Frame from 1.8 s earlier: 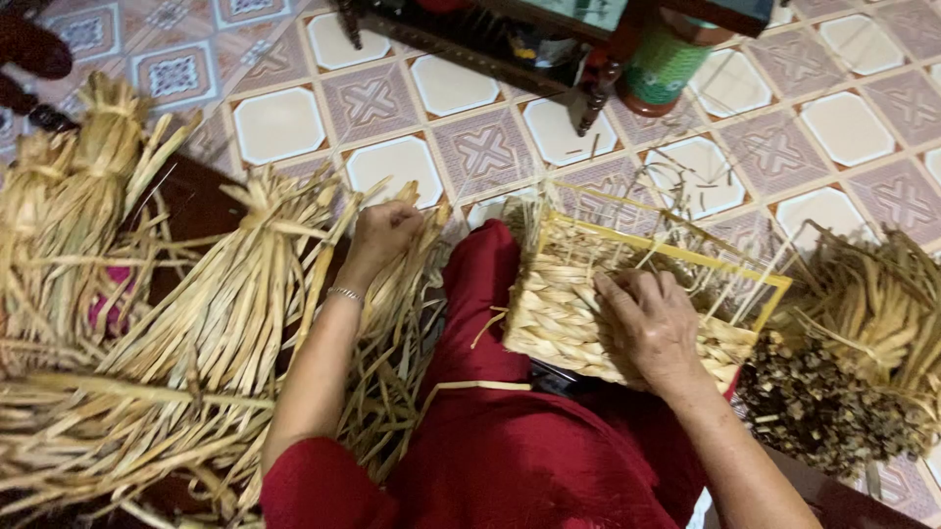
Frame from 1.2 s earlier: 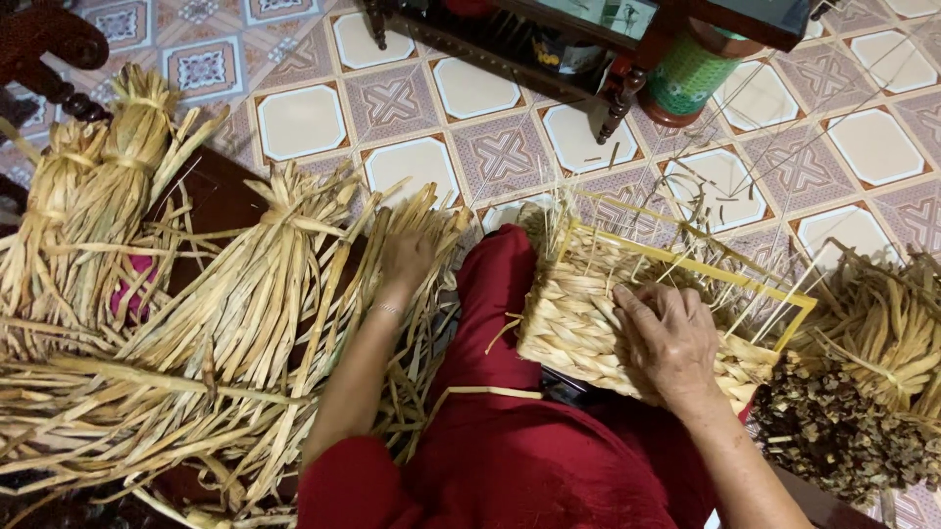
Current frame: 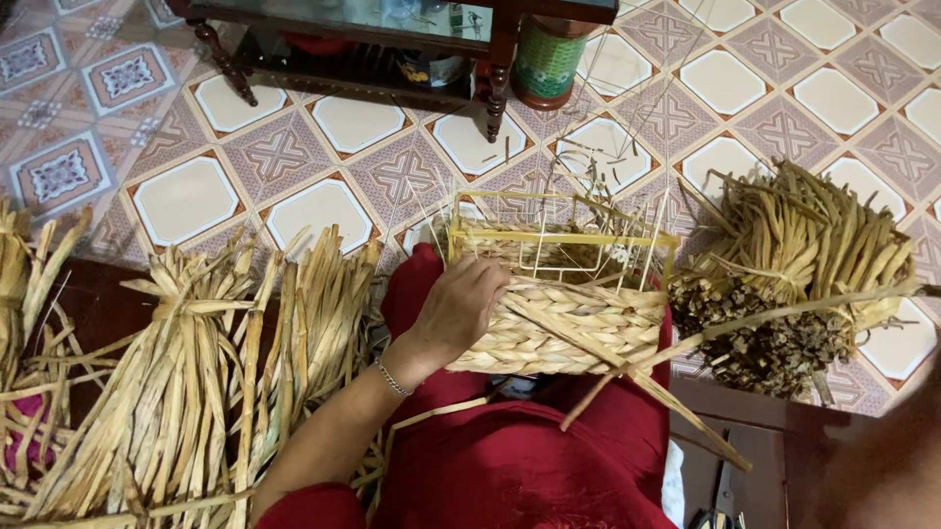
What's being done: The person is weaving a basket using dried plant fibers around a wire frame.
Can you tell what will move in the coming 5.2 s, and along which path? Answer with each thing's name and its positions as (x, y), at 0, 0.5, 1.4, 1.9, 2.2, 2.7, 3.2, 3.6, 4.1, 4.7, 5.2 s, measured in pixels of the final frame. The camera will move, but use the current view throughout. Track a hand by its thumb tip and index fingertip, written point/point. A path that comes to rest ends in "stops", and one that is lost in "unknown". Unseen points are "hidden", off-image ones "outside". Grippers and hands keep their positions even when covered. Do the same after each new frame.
dried fiber strand: (750, 320) (699, 277) (641, 324) (664, 305) (643, 315) (633, 309) (612, 307) (593, 304) (595, 302) (631, 278) (633, 271)
left hand: (499, 285)/(498, 289) (488, 300)/(491, 308) (508, 269)/(507, 265) (507, 268)/(522, 257) (530, 284)/(544, 273) (536, 326)/(529, 301) (522, 304)/(517, 303) (537, 260)/(536, 264) (537, 291)/(547, 270) (549, 292)/(546, 265) (549, 293)/(540, 286)
right hand: (829, 224)/(824, 221) (522, 290)/(542, 290) (611, 329)/(612, 323) (746, 304)/(795, 288) (577, 346)/(588, 328) (578, 271)/(605, 272) (557, 282)/(586, 275) (584, 292)/(598, 298) (598, 329)/(612, 324) (695, 299)/(729, 271) (570, 360)/(567, 326)

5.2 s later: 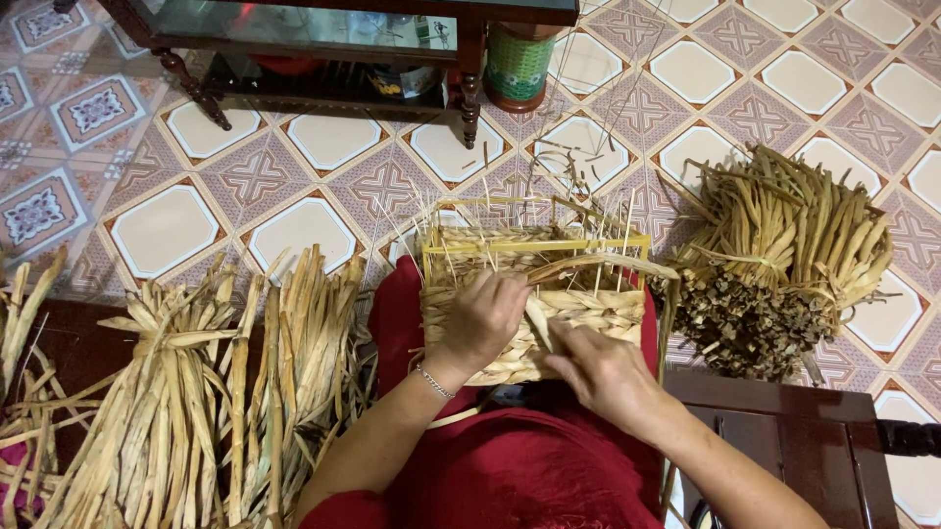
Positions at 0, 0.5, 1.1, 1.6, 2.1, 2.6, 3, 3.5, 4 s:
dried fiber strand: (610, 263) (608, 250) (603, 249) (609, 253) (608, 335) (612, 352) (599, 391) (591, 394) (606, 407)
left hand: (529, 289)/(520, 284) (522, 317)/(518, 286) (507, 339)/(516, 297) (502, 347)/(522, 307) (492, 264)/(485, 249) (527, 316)/(539, 315) (541, 304)/(539, 309) (513, 313)/(531, 318) (511, 285)/(519, 286)
right hand: (555, 354)/(551, 320) (534, 304)/(537, 286) (528, 300)/(532, 285) (533, 325)/(532, 290) (508, 349)/(523, 300) (522, 348)/(534, 315) (538, 344)/(544, 329) (533, 334)/(540, 332) (529, 345)/(542, 332)

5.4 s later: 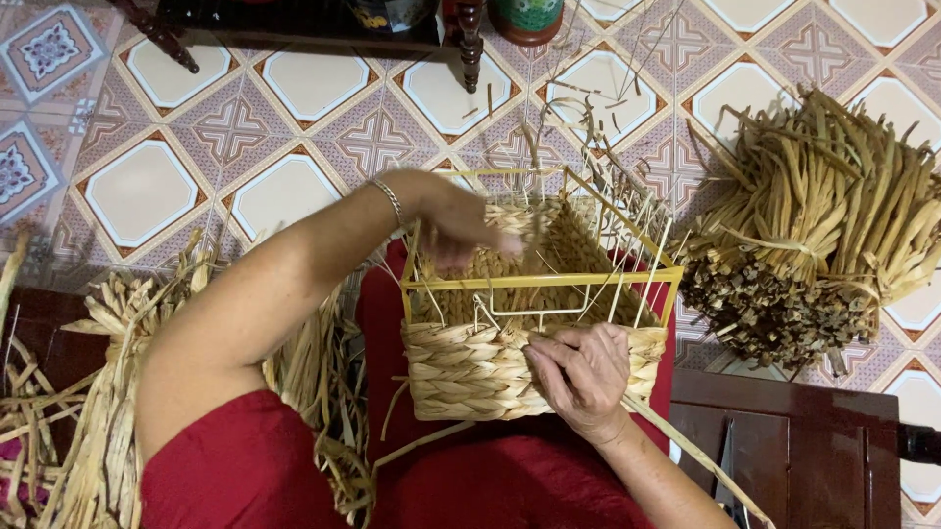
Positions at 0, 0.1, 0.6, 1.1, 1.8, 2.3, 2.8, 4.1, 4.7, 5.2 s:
woven basket on yellow wire frame: (537, 301) (539, 301) (537, 301) (529, 306) (528, 310) (529, 308) (524, 310) (527, 318) (526, 317) (521, 310)
dried fiber strand: (535, 220) (541, 229) (545, 229) (550, 230) (548, 227) (588, 248) hidden (643, 413) (660, 427) (687, 449)
left hand: (499, 248)/(450, 259) (524, 287)/(469, 289) (547, 311)/(533, 313) (546, 314)/(548, 314) (545, 326)/(546, 326) (540, 254)/(564, 244) (449, 361)/(465, 356) (547, 312)/(576, 309) (567, 305)/(545, 319) (561, 293)/(548, 322)
right hand: (523, 349)/(535, 344) (525, 348)/(537, 344) (523, 349)/(536, 342) (581, 336)/(593, 321) (564, 360)/(580, 315) (550, 345)/(568, 341) (553, 338)/(552, 320) (724, 502)/(747, 503) outside outside

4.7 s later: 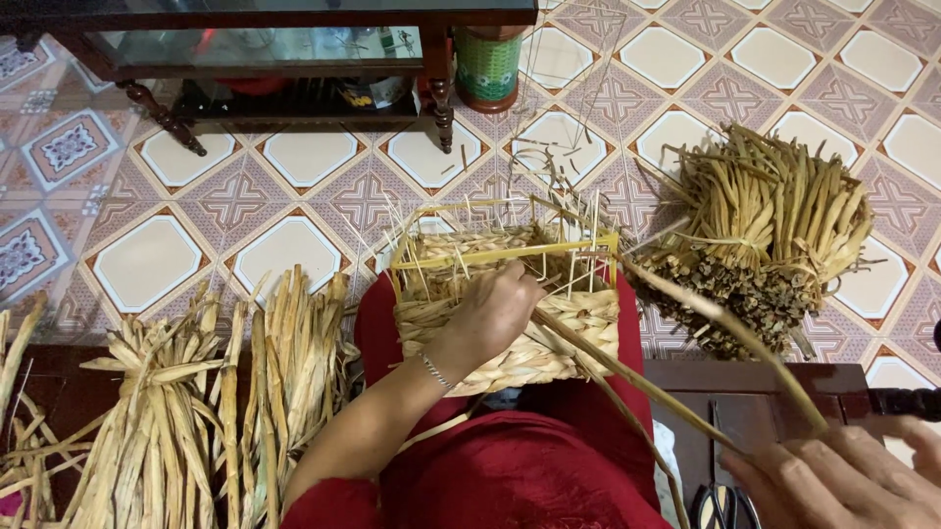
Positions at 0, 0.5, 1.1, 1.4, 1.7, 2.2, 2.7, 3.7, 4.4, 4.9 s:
dried fiber strand: (632, 378) (661, 399) (647, 338) (616, 324) (595, 310) (588, 301) (581, 315) (706, 286) (714, 304) (734, 293)
left hand: (538, 286)/(522, 302) (534, 281)/(526, 307) (496, 267)/(515, 255) (505, 287)/(529, 266) (523, 280)/(528, 274) (526, 286)/(514, 305) (546, 290)/(532, 301) (550, 304)/(535, 302) (552, 291)/(553, 272) (521, 293)/(515, 302)
right hand: (745, 459)/(775, 455) (747, 485)/(794, 477) (752, 380)/(784, 382) (666, 350)/(680, 324) (567, 322)/(572, 307) (547, 337)/(562, 321) (563, 342)/(570, 332) (592, 285)/(589, 290) (594, 283)/(590, 293) (549, 285)/(575, 284)

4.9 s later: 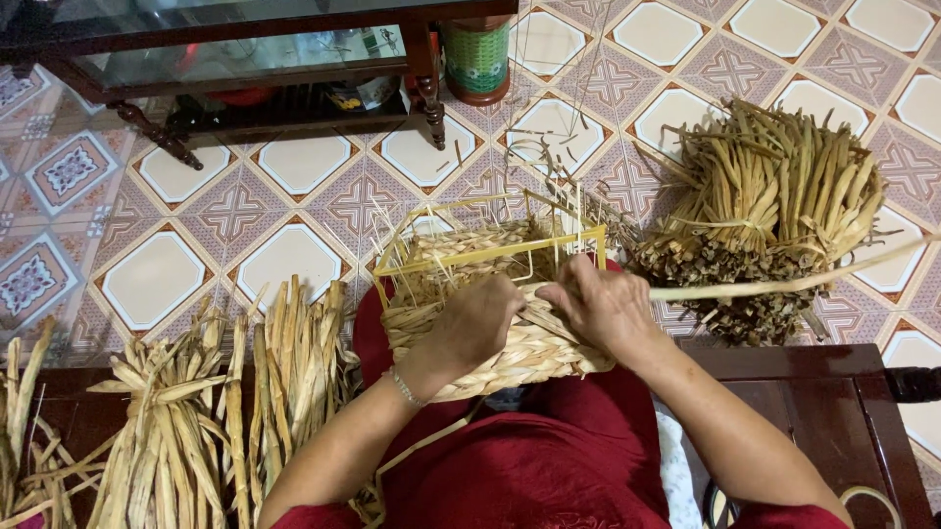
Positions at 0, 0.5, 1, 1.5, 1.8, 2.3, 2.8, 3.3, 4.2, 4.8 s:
dried fiber strand: (735, 289) (743, 325) (752, 343) (665, 341) (619, 328) (628, 338) (627, 337) (628, 333) (648, 320) (616, 314)
left hand: (516, 298)/(511, 308) (526, 271)/(529, 272) (549, 325)/(560, 287) (558, 305)/(545, 300) (553, 292)/(541, 300) (538, 276)/(547, 284) (557, 300)/(579, 274) (555, 298)/(574, 272) (587, 304)/(579, 272) (570, 275)/(566, 271)
right hand: (544, 288)/(572, 286) (567, 327)/(583, 296) (590, 299)/(596, 285) (580, 282)/(604, 262) (581, 290)/(616, 292) (638, 288)/(664, 268) (632, 321)/(632, 316) (670, 359)/(678, 327) (640, 267)/(639, 260) (608, 296)/(613, 288)

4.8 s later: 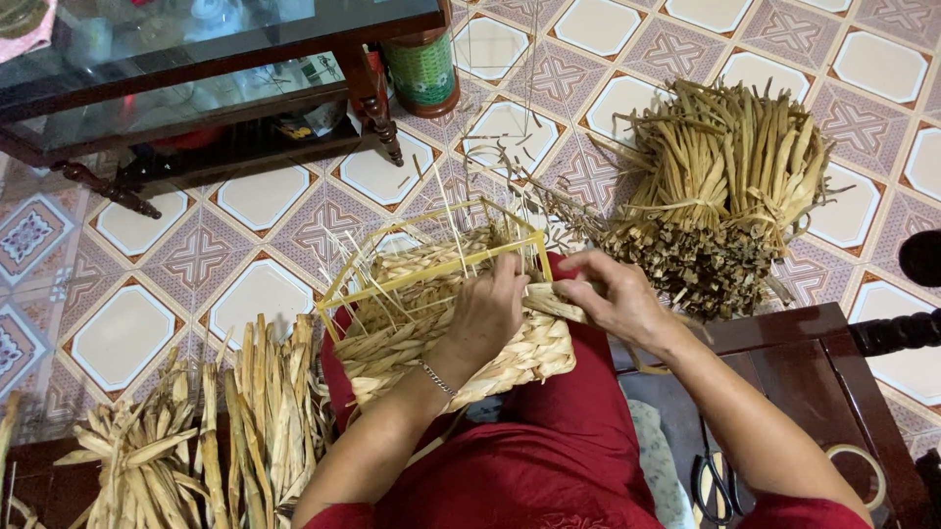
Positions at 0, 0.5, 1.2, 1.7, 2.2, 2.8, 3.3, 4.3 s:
dried fiber strand: (573, 310) (629, 287) (625, 283) (611, 289) (570, 293) (575, 297) (584, 305) hidden
dried fiber strand: hidden hidden hidden hidden hidden (263, 406) (254, 404) (554, 312)
left hand: (524, 278)/(519, 274) (526, 283)/(535, 267) (524, 275)/(528, 277) (534, 288)/(535, 272) (534, 304)/(532, 281) (300, 422)/(284, 423) (255, 419)/(257, 420) (518, 347)/(516, 354)
right hand: (562, 293)/(569, 284) (602, 296)/(600, 279) (610, 225)/(635, 183) (549, 272)/(536, 256) (567, 257)/(576, 253) (567, 247)/(559, 257) (594, 284)/(588, 274) (584, 284)/(573, 282)

